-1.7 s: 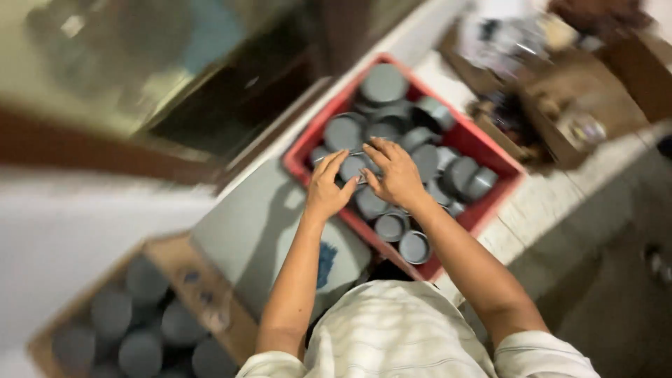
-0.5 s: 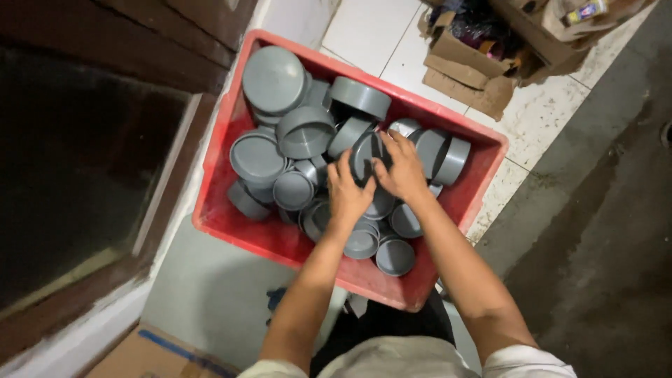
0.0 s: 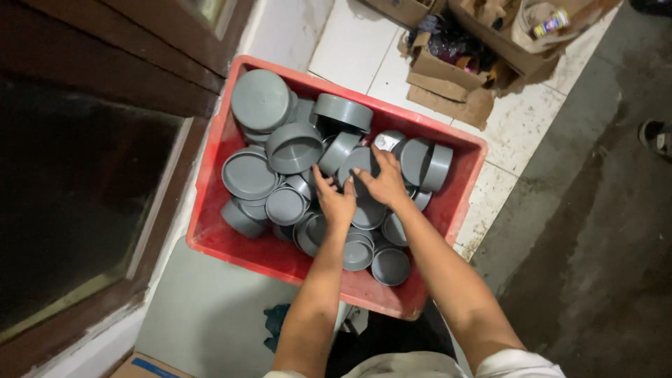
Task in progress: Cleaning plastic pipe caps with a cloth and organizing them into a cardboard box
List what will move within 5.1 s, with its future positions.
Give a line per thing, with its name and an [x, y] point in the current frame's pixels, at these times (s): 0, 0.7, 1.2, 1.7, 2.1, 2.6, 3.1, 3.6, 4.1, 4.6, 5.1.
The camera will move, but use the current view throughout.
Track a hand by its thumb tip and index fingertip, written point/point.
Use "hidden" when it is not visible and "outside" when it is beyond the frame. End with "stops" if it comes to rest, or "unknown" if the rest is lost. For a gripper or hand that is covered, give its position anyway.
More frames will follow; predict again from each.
grey plastic pipe cap: [359, 171] [353, 191] [233, 294] outside outside outside outside outside [206, 367] [235, 347] [233, 336]
dark blue cloth: [275, 325] [275, 325] [275, 325] [275, 325] [275, 325] [275, 325] [275, 325] [275, 325] [275, 325] [275, 325] [289, 314]
left hand: [351, 181]/[315, 168] [374, 227]/[318, 180] [275, 319]/[182, 304] outside outside outside outside outside [241, 368]/[195, 371] [270, 341]/[229, 346] [263, 336]/[224, 342]
right hand: [357, 172]/[372, 145] [354, 199]/[367, 165] [251, 308]/[236, 271] outside outside outside outside outside [209, 361]/[184, 344] [243, 358]/[220, 339] [286, 312]/[266, 304]

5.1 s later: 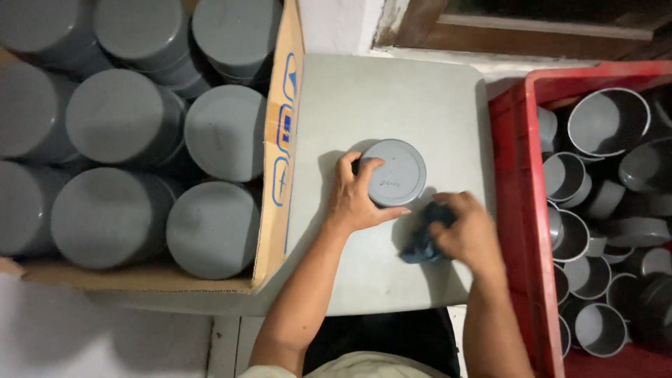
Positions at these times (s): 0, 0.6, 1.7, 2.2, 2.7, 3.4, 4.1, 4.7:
grey plastic pipe cap: [393, 172] [399, 149] [394, 145] [392, 143] [388, 140] [388, 140] [390, 143] [385, 139]
dark blue cloth: [428, 233] [414, 151] [416, 131] [407, 139] [396, 147] [420, 129] [397, 145] [405, 137]
left hand: [404, 212]/[381, 162] [409, 185]/[400, 130] [410, 183]/[393, 131] [397, 179]/[389, 132] [392, 170]/[385, 125] [401, 172]/[385, 125] stops
right hand: [432, 228]/[433, 198] [403, 168]/[421, 127] [404, 139]/[417, 126] [400, 153]/[406, 139] [387, 166]/[391, 151] [410, 137]/[419, 126] [386, 164]/[392, 150] [395, 152]/[404, 140]

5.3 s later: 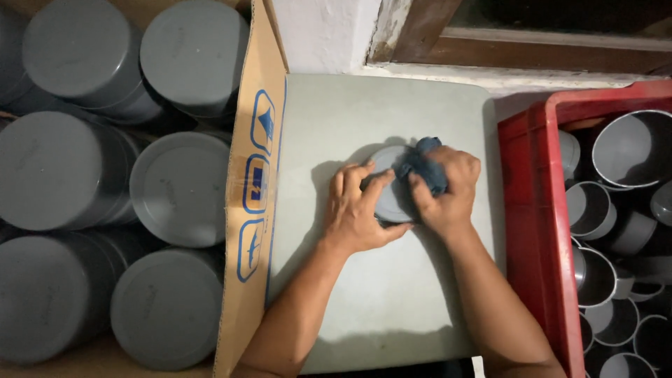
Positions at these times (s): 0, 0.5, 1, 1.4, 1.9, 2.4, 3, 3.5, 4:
dark blue cloth: [423, 168] [408, 180] [408, 178] [399, 191] [398, 192] [401, 187] [412, 175] [404, 182] [398, 189]
left hand: [404, 225]/[392, 175] [394, 222]/[387, 163] [398, 225]/[386, 165] [398, 216]/[387, 161] [396, 213]/[385, 162] [397, 213]/[386, 162] [398, 220]/[387, 162] [401, 216]/[387, 161] [395, 212]/[385, 161]
right hand: [412, 178]/[425, 158] [392, 194]/[398, 168] [394, 196]/[399, 168] [384, 213]/[386, 187] [384, 213]/[387, 183] [387, 204]/[390, 180] [396, 192]/[406, 164] [389, 200]/[395, 170] [383, 209]/[389, 177]

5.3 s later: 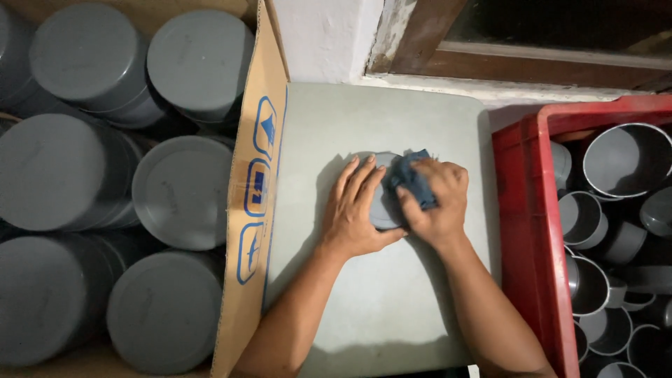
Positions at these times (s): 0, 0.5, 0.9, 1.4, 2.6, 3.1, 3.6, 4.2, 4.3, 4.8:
dark blue cloth: [414, 178] [422, 170] [403, 188] [401, 188] [419, 174] [416, 178] [420, 176] [413, 181] [401, 193] [403, 197]
left hand: [401, 229]/[383, 168] [387, 231]/[385, 174] [388, 226]/[384, 169] [385, 216]/[372, 163] [394, 223]/[382, 171] [397, 225]/[383, 167] [396, 231]/[382, 177] [394, 228]/[382, 169] [389, 217]/[381, 167] [394, 226]/[379, 167]
right hand: [399, 190]/[412, 169] [407, 177]/[423, 156] [386, 209]/[392, 182] [383, 206]/[391, 181] [402, 187]/[415, 167] [400, 190]/[411, 170] [403, 187]/[413, 168] [397, 196]/[405, 176] [380, 215]/[384, 194] [373, 218]/[379, 194]

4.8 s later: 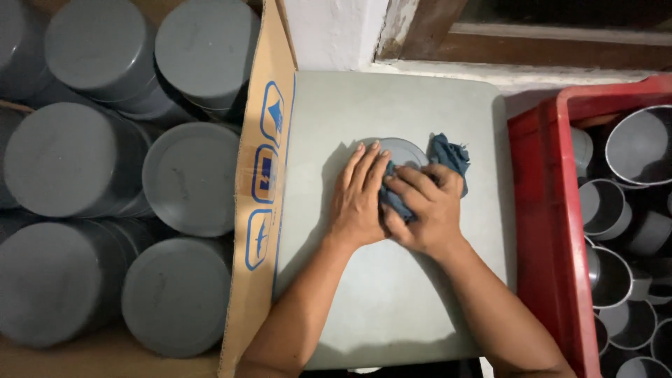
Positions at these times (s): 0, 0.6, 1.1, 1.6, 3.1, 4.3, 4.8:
dark blue cloth: [412, 184] [419, 170] [414, 178] [423, 165] [426, 167] [413, 179] [414, 182]
right hand: [381, 206]/[387, 181] [404, 184]/[412, 159] [392, 195]/[397, 170] [408, 174]/[416, 154] [407, 180]/[419, 158] [389, 195]/[393, 170] [391, 199]/[392, 177]

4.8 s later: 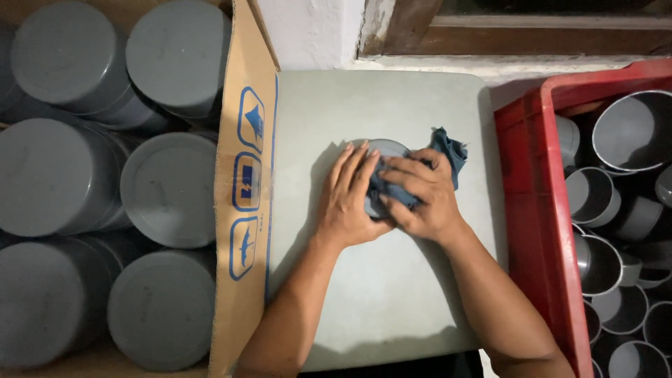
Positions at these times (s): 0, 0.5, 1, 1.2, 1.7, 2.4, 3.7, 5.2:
dark blue cloth: [401, 181] [402, 176] [403, 165] [404, 165] [404, 180] [408, 161] [408, 162] [419, 183]
left hand: [399, 210]/[377, 151] [394, 205]/[373, 152] [393, 208]/[374, 152] [393, 207]/[374, 153] [394, 211]/[379, 154] [397, 219]/[376, 150] [393, 207]/[369, 149] [402, 230]/[374, 171]
right hand: [380, 198]/[379, 176] [383, 197]/[386, 171] [390, 182]/[399, 161] [390, 179]/[399, 161] [376, 200]/[378, 174] [394, 177]/[400, 153] [398, 177]/[404, 156] [415, 200]/[429, 171]

